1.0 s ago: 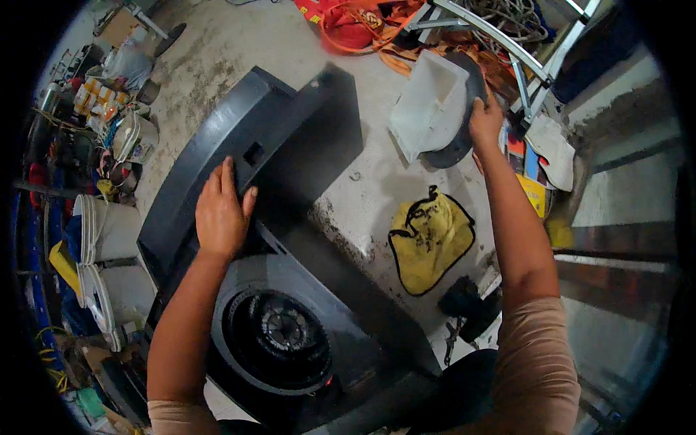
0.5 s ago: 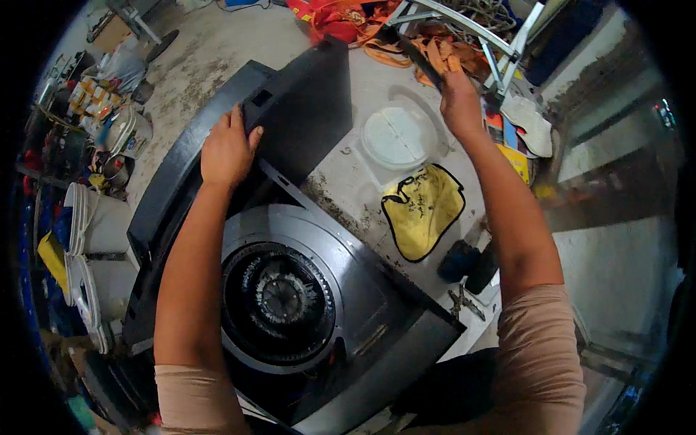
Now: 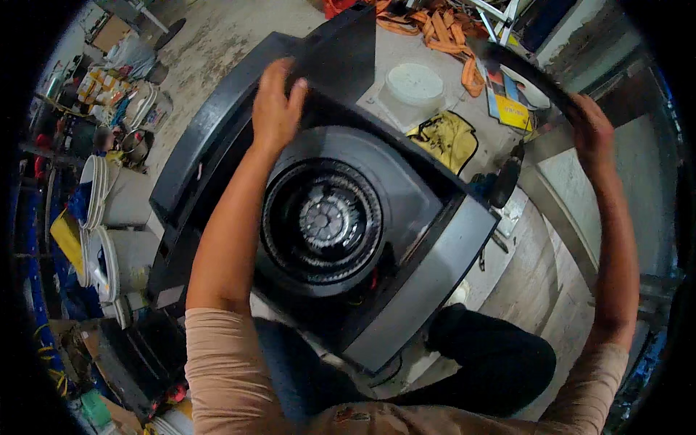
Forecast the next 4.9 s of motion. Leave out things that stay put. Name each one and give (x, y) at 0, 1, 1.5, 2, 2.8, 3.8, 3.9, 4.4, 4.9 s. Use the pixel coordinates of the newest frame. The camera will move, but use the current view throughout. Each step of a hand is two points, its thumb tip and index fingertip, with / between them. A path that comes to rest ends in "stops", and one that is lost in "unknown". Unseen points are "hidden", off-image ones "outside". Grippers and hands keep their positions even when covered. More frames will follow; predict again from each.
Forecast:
grey metal fan inlet ring: (530, 79) (310, 226) stops
left hand: (305, 83)/(292, 62) (220, 271)/(215, 254) (271, 270)/(268, 252) (267, 271)/(267, 257) (283, 300)/(276, 295) (291, 300)/(285, 295) (291, 300)/(285, 296) (292, 304)/(287, 299) (289, 306)/(285, 299)
right hand: (585, 113)/(581, 95) (314, 300)/(299, 271) (374, 286)/(357, 258) (499, 228)/(518, 207) (448, 147)/(448, 146) (449, 150)/(448, 149) (451, 150)/(450, 148) (438, 148)/(441, 150) (445, 146)/(448, 148)

